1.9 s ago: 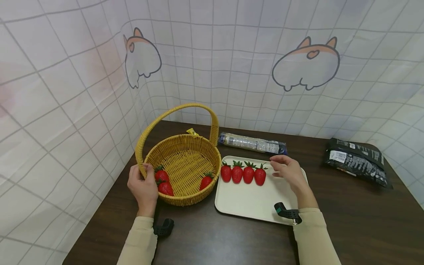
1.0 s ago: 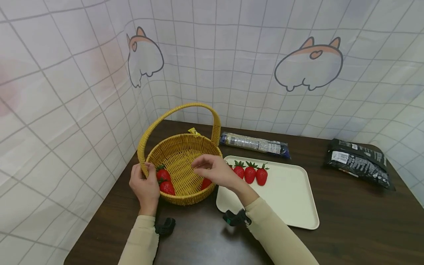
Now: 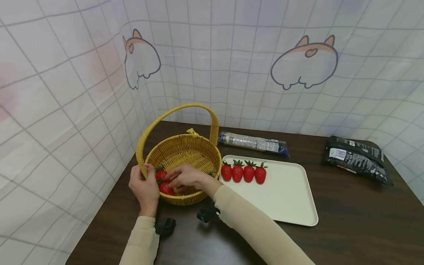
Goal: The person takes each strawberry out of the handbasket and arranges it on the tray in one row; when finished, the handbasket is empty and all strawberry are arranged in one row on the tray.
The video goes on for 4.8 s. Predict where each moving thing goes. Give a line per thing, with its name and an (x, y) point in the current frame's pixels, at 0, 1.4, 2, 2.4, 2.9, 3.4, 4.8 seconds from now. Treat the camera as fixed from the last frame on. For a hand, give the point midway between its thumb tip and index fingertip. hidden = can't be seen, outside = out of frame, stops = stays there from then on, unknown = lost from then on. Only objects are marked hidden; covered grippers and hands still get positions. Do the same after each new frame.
red strawberry: (166, 189) (170, 186) (190, 177) (209, 175) (237, 171) (260, 172) (276, 177)
right hand: (168, 180) (167, 182) (186, 174) (206, 170) (234, 164) (255, 167) (272, 171)

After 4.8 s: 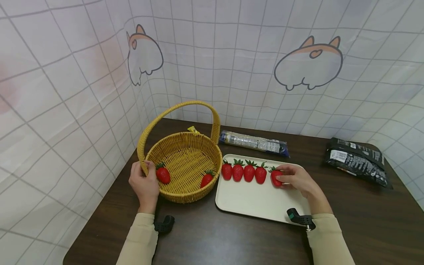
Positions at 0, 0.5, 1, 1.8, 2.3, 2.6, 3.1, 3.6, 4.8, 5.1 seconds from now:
red strawberry: (207, 179) (207, 179) (207, 179) (207, 179) (207, 179) (207, 179) (207, 179) (204, 183) (192, 189) (189, 184)
right hand: (272, 171) (270, 171) (269, 171) (268, 156) (219, 152) (201, 158) (192, 171) (197, 178) (192, 186) (189, 181)

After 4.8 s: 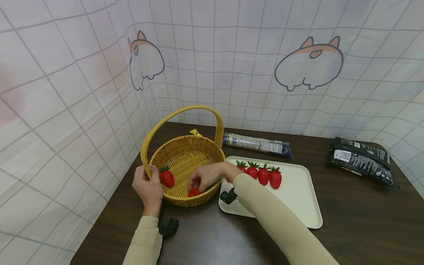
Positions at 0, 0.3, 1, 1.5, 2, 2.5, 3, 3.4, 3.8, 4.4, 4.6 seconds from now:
red strawberry: (195, 191) (192, 186) (198, 173) (214, 170) (233, 171) (257, 164) (282, 161) (291, 166) (294, 176) (290, 182) (288, 181)
right hand: (196, 188) (192, 183) (199, 171) (215, 166) (232, 167) (255, 159) (278, 154) (289, 155) (289, 165) (284, 172) (283, 170)

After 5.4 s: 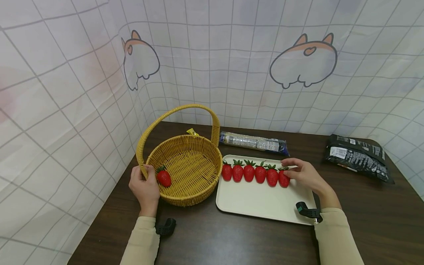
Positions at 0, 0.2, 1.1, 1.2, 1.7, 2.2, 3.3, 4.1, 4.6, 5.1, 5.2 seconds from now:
red strawberry: (164, 177) (164, 177) (164, 177) (164, 177) (164, 177) (164, 177) (163, 179) (167, 188) (169, 189) (181, 180) (186, 177)
right hand: (280, 166) (287, 158) (243, 161) (235, 161) (197, 164) (180, 166) (166, 175) (164, 183) (167, 188) (178, 175) (183, 173)

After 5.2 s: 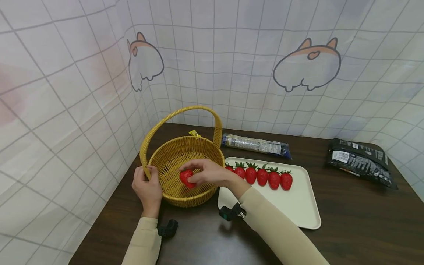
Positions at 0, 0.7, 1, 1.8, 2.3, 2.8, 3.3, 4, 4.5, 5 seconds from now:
red strawberry: (188, 178) (223, 173) (244, 174) (278, 169) (299, 168) (303, 171) (302, 178) (298, 183) stops
right hand: (185, 174) (221, 167) (242, 167) (274, 160) (294, 159) (297, 163) (297, 170) (293, 175) stops

